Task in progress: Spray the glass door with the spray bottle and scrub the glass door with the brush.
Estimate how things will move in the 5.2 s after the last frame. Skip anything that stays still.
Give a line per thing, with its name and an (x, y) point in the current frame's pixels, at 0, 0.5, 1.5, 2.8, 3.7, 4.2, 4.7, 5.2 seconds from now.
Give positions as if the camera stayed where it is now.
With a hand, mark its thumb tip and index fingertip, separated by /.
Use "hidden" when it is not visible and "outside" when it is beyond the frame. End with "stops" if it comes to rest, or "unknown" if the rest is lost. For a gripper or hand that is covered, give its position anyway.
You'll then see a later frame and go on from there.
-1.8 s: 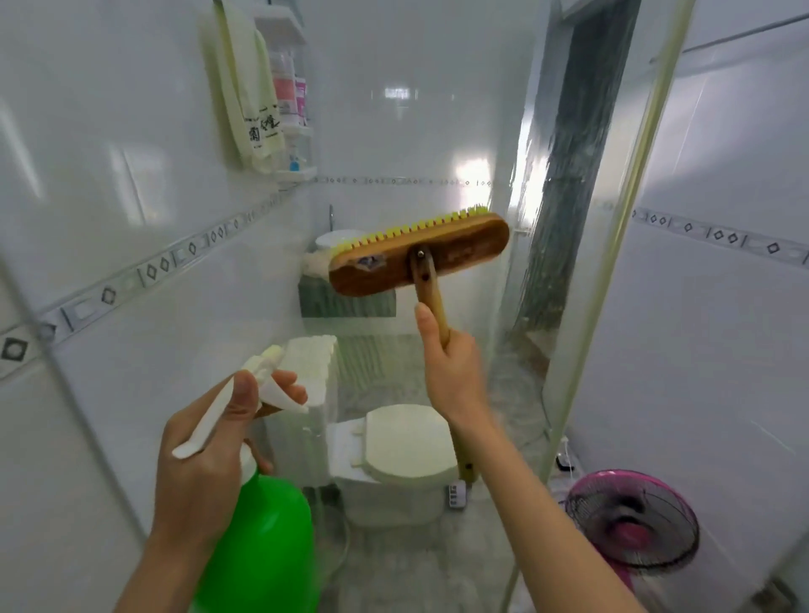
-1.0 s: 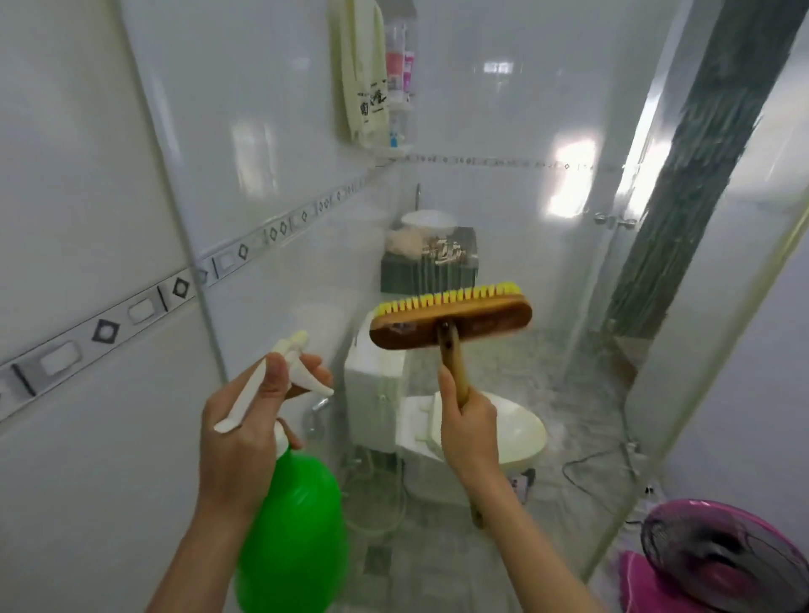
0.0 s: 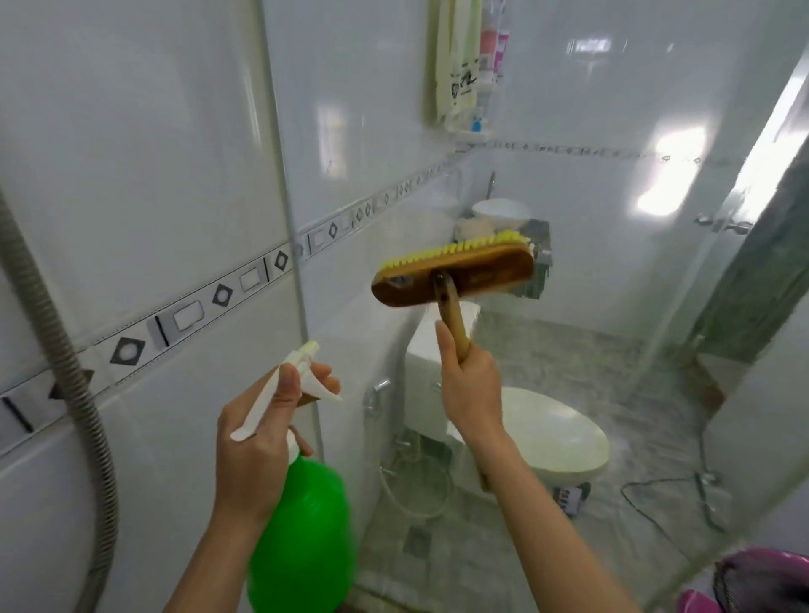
green spray bottle: (301, 503) (264, 503) (302, 542) outside outside outside (345, 611) outside
wooden scrub brush with yellow bristles: (447, 286) (370, 267) (414, 359) (625, 473) (558, 482) (492, 514) (463, 505) (427, 478)
left hand: (283, 368)/(321, 371) (240, 361)/(282, 366) (275, 407)/(319, 402) (452, 552)/(482, 548) (432, 520)/(448, 527) (413, 566)/(418, 566) (351, 542)/(367, 526) (304, 573)/(326, 537)
right hand: (435, 327)/(438, 372) (371, 304)/(390, 342) (426, 401)/(453, 427) (624, 515)/(627, 561) (543, 511)/(529, 535) (483, 525)/(474, 537) (455, 523)/(453, 533) (422, 491)/(426, 498)

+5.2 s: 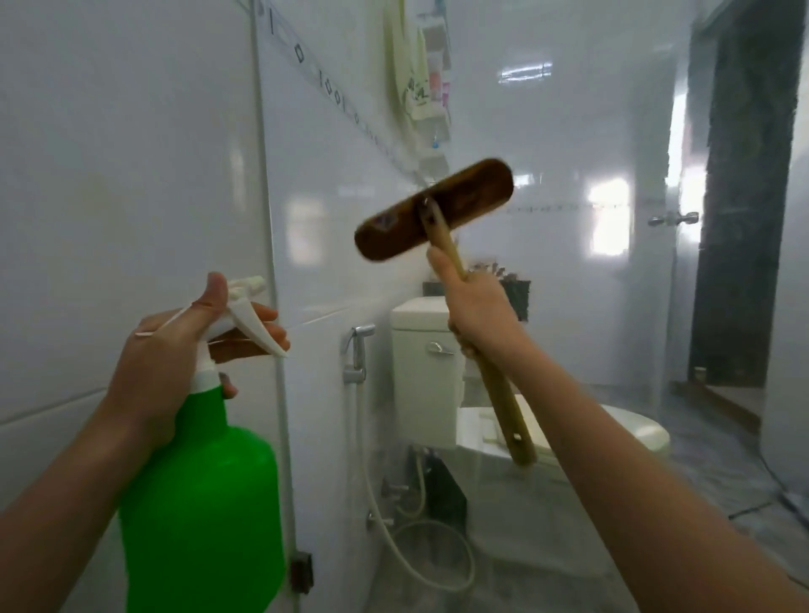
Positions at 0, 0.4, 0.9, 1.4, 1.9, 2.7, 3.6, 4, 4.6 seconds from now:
green spray bottle: (206, 480) (171, 480) (172, 481) (230, 517) (326, 505) (441, 477) (540, 487) (536, 520) (440, 579)
wooden scrub brush with yellow bristles: (436, 225) (398, 207) (349, 221) (463, 241) (580, 223) (698, 195) outside (784, 369) (637, 385)
left hand: (222, 273)/(273, 315) (163, 248)/(232, 294) (162, 249)/(233, 293) (235, 298)/(292, 338) (322, 300)/(364, 339) (439, 270)/(472, 302) (527, 278)/(565, 311) (521, 323)/(553, 355) (423, 382)/(451, 404)
right hand: (431, 247)/(438, 297) (387, 230)/(405, 281) (346, 245)/(366, 288) (465, 271)/(467, 316) (575, 258)/(582, 315) (683, 225)/(693, 291) outside (762, 405)/(774, 476) (624, 418)/(633, 477)

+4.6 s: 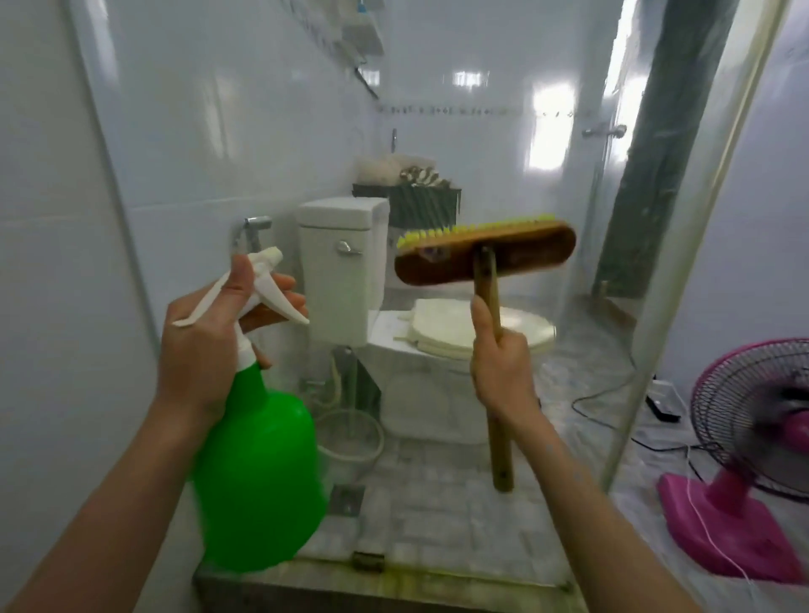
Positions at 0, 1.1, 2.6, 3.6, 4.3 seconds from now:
green spray bottle: (255, 436) (170, 573) (65, 596) (243, 572) (319, 581)
wooden scrub brush with yellow bristles: (485, 268) (295, 348) (208, 326) (437, 393) (525, 518)
left hand: (240, 249)/(288, 279) (137, 413)/(186, 415) (3, 431)/(75, 434) (249, 415)/(284, 430) (340, 428)/(364, 445)
right hand: (472, 300)/(470, 350) (293, 387)/(305, 426) (215, 360)/(238, 396) (427, 433)/(430, 470) (511, 545)/(509, 592)

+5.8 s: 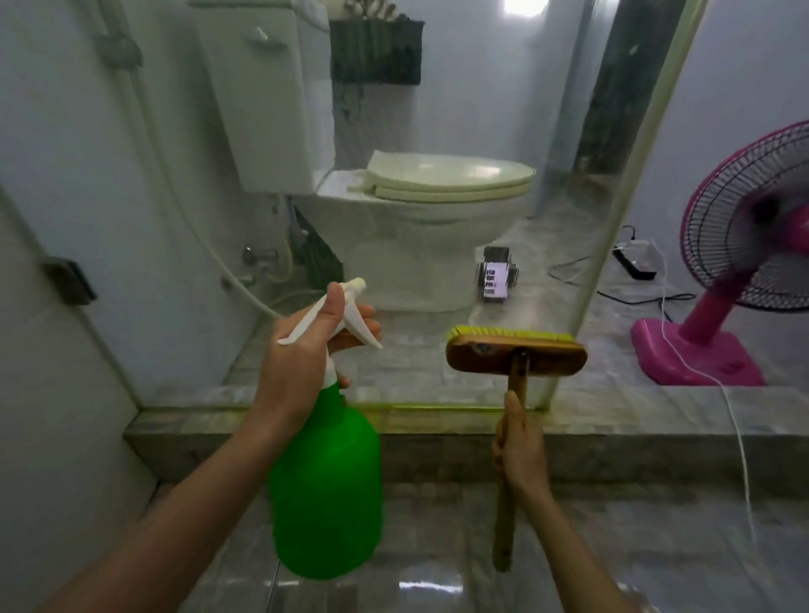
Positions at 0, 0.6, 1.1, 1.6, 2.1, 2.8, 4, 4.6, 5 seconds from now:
green spray bottle: (326, 449) (294, 513) (244, 531) (195, 536) (128, 551) (27, 604) (170, 610) (233, 586) (268, 576)
wooden scrub brush with yellow bristles: (518, 367) (514, 331) (459, 346) (388, 280) (323, 341) (196, 375) (408, 386) (499, 429) (414, 436)
left hand: (339, 281)/(369, 306) (307, 369)/(337, 375) (249, 365)/(284, 390) (188, 385)/(231, 397) (110, 396)/(158, 399) outside/(50, 440) (185, 434)/(224, 445) (247, 443)/(279, 450) (293, 425)/(316, 453)
right hand: (510, 388)/(506, 437) (500, 358)/(490, 402) (448, 374)/(447, 421) (377, 319)/(385, 366) (318, 378)/(334, 417) (213, 407)/(254, 415) (428, 421)/(455, 426) (492, 445)/(499, 491) (411, 454)/(421, 502)

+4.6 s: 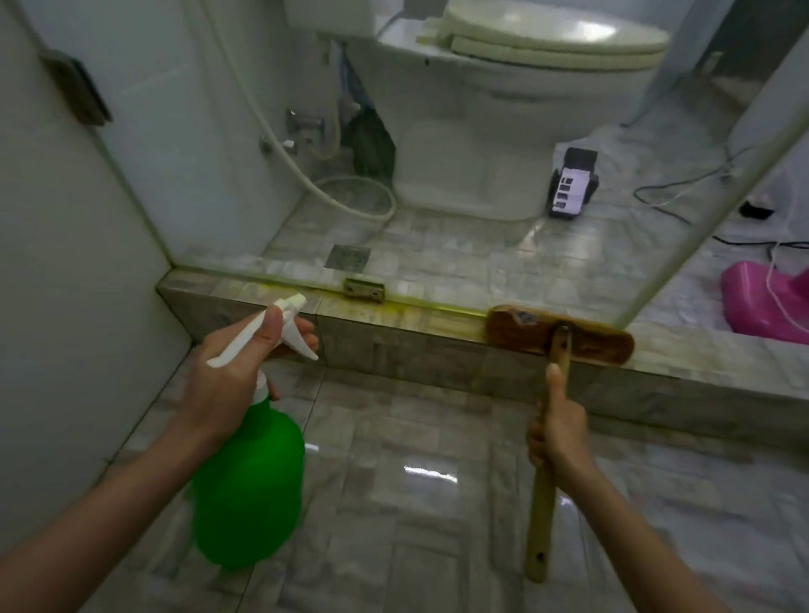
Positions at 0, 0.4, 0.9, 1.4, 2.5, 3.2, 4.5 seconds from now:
green spray bottle: (250, 449) (289, 445) (309, 452) (312, 442) (194, 443) (21, 504) (37, 459)
wooden scrub brush with yellow bristles: (560, 348) (459, 338) (516, 341) (610, 355) (465, 334) (200, 284) (268, 132)
left hand: (272, 305)/(310, 323) (327, 299)/(349, 335) (394, 313)/(377, 368) (361, 301)/(378, 338) (195, 288)/(243, 313) (3, 335)/(77, 354) outside/(75, 294)
right hand: (547, 364)/(545, 413) (452, 357)/(455, 407) (507, 360)/(504, 409) (597, 371)/(584, 423) (444, 351)/(432, 400) (184, 307)/(183, 347) (262, 191)/(281, 243)

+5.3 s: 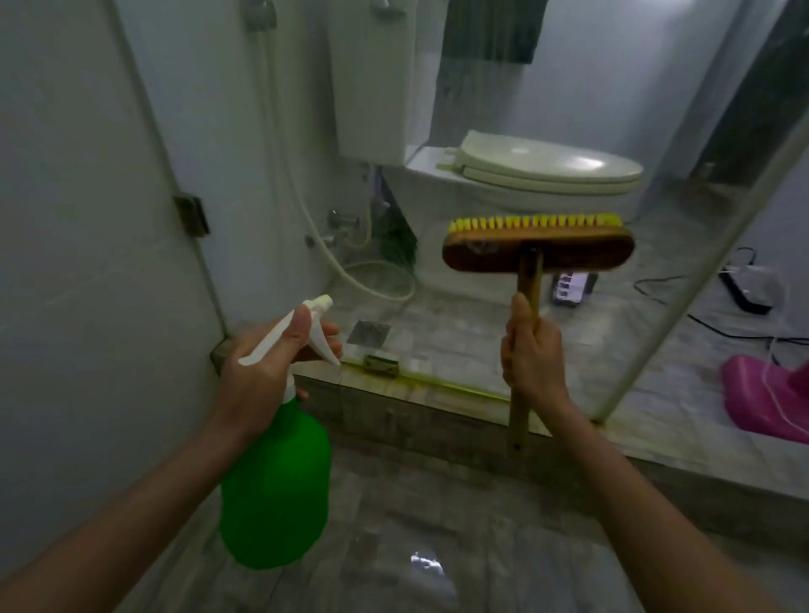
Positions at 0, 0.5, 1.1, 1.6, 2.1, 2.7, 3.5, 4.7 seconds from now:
green spray bottle: (278, 449) (344, 377) (372, 185) (347, 193) outside hidden hidden hidden
wooden scrub brush with yellow bristles: (533, 259) (706, 142) outside (625, 80) outside hidden hidden hidden
left hand: (303, 302)/(331, 323) (373, 215)/(410, 247) outside outside unknown
right hand: (515, 296)/(514, 341) (666, 188)/(654, 258) (725, 29)/(695, 126) (599, 123)/(578, 208) outside/(603, 34) unknown

